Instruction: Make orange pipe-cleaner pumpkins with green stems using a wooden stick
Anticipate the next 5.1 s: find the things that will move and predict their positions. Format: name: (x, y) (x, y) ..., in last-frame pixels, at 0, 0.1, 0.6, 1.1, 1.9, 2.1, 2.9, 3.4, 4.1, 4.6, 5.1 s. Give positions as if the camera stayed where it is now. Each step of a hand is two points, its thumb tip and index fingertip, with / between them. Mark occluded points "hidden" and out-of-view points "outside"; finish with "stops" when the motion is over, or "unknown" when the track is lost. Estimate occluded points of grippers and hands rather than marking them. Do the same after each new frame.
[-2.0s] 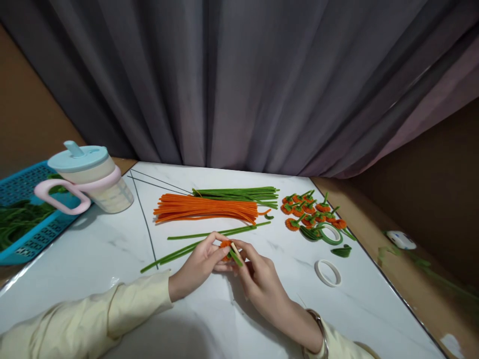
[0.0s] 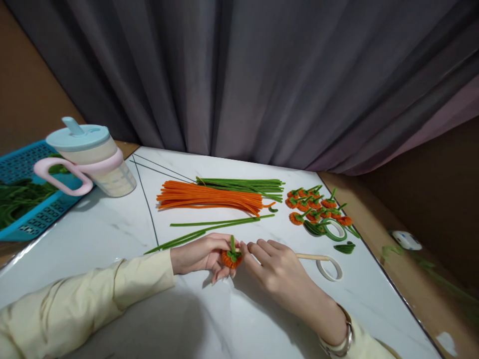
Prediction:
orange pipe-cleaner pumpkin with green stem: (231, 257) (233, 256) (231, 261) (233, 260) (234, 281) (235, 279) (235, 279) (227, 264) (229, 268) (229, 269) (232, 285)
wooden stick: (292, 255) (292, 257) (288, 259) (304, 284) outside outside outside (241, 278) (242, 281) (245, 284) (249, 288)
left hand: (236, 247)/(236, 252) (235, 247)/(238, 251) (235, 253)/(237, 255) (238, 253)/(242, 256) (238, 276)/(244, 274) (239, 276)/(245, 273) (241, 291)/(246, 263) (236, 274)/(228, 256) (237, 288)/(245, 258) (240, 285)/(244, 260) (241, 295)/(246, 269)
right hand: (247, 256)/(243, 254) (246, 253)/(244, 257) (249, 259)/(242, 261) (279, 271)/(271, 272) unknown

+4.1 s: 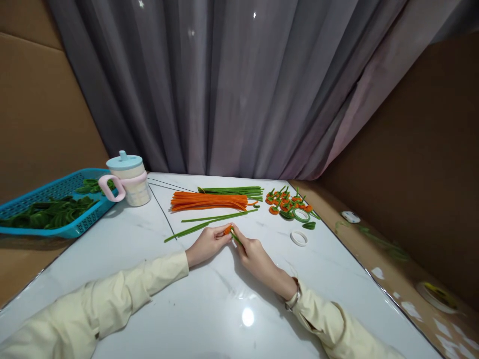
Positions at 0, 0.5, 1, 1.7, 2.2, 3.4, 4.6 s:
orange pipe-cleaner pumpkin with green stem: (228, 230) (228, 231) (231, 238) (230, 236) (230, 237) (232, 239) (234, 246)
left hand: (234, 239)/(238, 225) (235, 236)/(238, 228) (236, 237)/(239, 232) (235, 241)/(238, 233) (236, 236)/(237, 232) (238, 240)/(236, 234) (239, 249)/(232, 244)
right hand: (238, 244)/(229, 225) (243, 247)/(230, 227) (239, 239)/(235, 221) (247, 249)/(232, 227) (241, 246)/(228, 228) (235, 234)/(234, 228) (244, 244)/(248, 248)

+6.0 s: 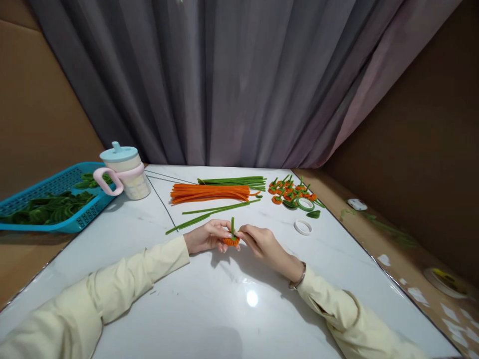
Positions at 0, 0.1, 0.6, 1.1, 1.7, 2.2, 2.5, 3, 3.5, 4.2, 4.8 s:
orange pipe-cleaner pumpkin with green stem: (232, 240) (231, 243) (228, 248) (229, 251) (230, 250) (229, 252) (229, 253) (234, 234) (225, 213) (227, 216) (228, 219)
wooden stick: (251, 238) (262, 239) (261, 240) (257, 241) (258, 243) (258, 247) (260, 244) (265, 234) (263, 239) (260, 253) (253, 256)
left hand: (232, 237)/(234, 234) (231, 239)/(234, 237) (227, 244)/(230, 241) (228, 245)/(234, 244) (232, 243)/(233, 244) (231, 244)/(230, 244) (231, 246)/(231, 245) (234, 230)/(235, 224) (228, 215)/(225, 209) (228, 219)/(225, 216) (228, 224)/(227, 221)
right hand: (240, 235)/(241, 243) (243, 240)/(240, 242) (242, 245)/(239, 248) (243, 244)/(241, 252) (238, 246)/(243, 252) (241, 248)/(241, 253) (242, 250)/(237, 251) (247, 232)/(243, 233) (234, 217)/(229, 214) (234, 225)/(229, 212) (228, 224)/(220, 223)

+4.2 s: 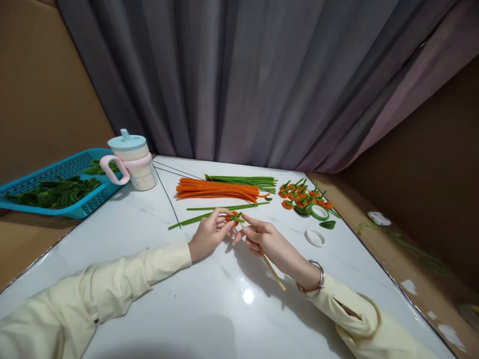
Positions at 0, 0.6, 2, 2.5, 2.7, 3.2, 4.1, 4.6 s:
orange pipe-cleaner pumpkin with green stem: (234, 218) (234, 222) (234, 222) (234, 221) (233, 221) (234, 222) (236, 228) (236, 230)
wooden stick: (268, 263) (260, 266) (260, 267) (259, 262) (261, 261) (250, 248) (258, 251) (257, 250)
left hand: (235, 222)/(231, 218) (234, 227)/(234, 223) (235, 226)/(234, 224) (235, 226)/(231, 224) (233, 226)/(231, 224) (234, 228)/(233, 226) (238, 230)/(233, 224) (241, 231)/(233, 225)
right hand: (241, 229)/(236, 213) (235, 228)/(226, 225) (235, 228)/(230, 237) (237, 229)/(228, 228) (236, 230)/(229, 220) (239, 234)/(227, 229) (249, 236)/(247, 248) (256, 243)/(254, 247)

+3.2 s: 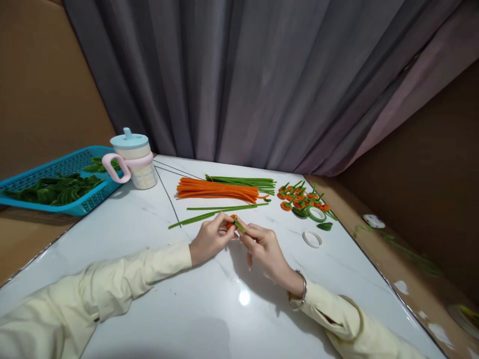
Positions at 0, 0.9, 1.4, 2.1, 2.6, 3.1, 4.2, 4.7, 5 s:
orange pipe-cleaner pumpkin with green stem: (235, 222) (237, 228) (237, 230) (238, 236) (239, 229) (239, 233) (242, 226) stops
wooden stick: (251, 247) (258, 251) (257, 250) (260, 250) (255, 235) hidden hidden hidden hidden
left hand: (235, 228)/(235, 226) (239, 230)/(234, 224) (242, 231)/(234, 225) (246, 237)/(238, 227) (243, 230)/(240, 226) (243, 234)/(242, 232) (241, 228)/(244, 226) (242, 231)/(246, 236) (242, 234)/(239, 241)
right hand: (240, 233)/(228, 229) (249, 236)/(248, 247) (257, 243)/(255, 247) (260, 244)/(253, 254) (257, 236)/(257, 249) (267, 247)/(241, 233) (263, 241)/(242, 221) (278, 252)/(248, 233) (268, 245)/(246, 235)

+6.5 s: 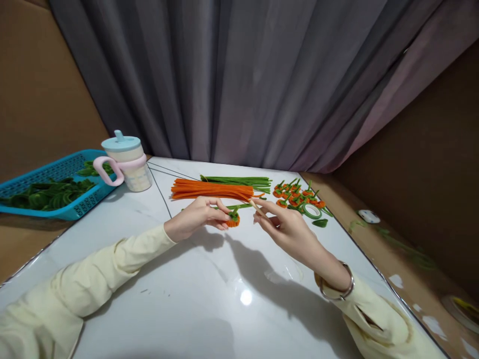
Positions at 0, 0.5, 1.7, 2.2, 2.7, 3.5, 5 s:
orange pipe-cleaner pumpkin with green stem: (233, 218) (235, 231) (240, 238) (241, 240) (246, 234) (246, 238) (249, 268)
wooden stick: (258, 208) (255, 235) (273, 250) (285, 252) (283, 239) (282, 229) (277, 264)
left hand: (232, 217)/(228, 215) (236, 228)/(230, 222) (243, 237)/(233, 239) (242, 241)/(233, 243) (246, 235)/(247, 233) (246, 240)/(236, 243) (246, 265)/(239, 263)
right hand: (258, 216)/(249, 205) (261, 225)/(242, 226) (269, 233)/(245, 233) (260, 233)/(246, 235) (256, 229)/(250, 232) (253, 228)/(251, 235) (266, 258)/(246, 246)

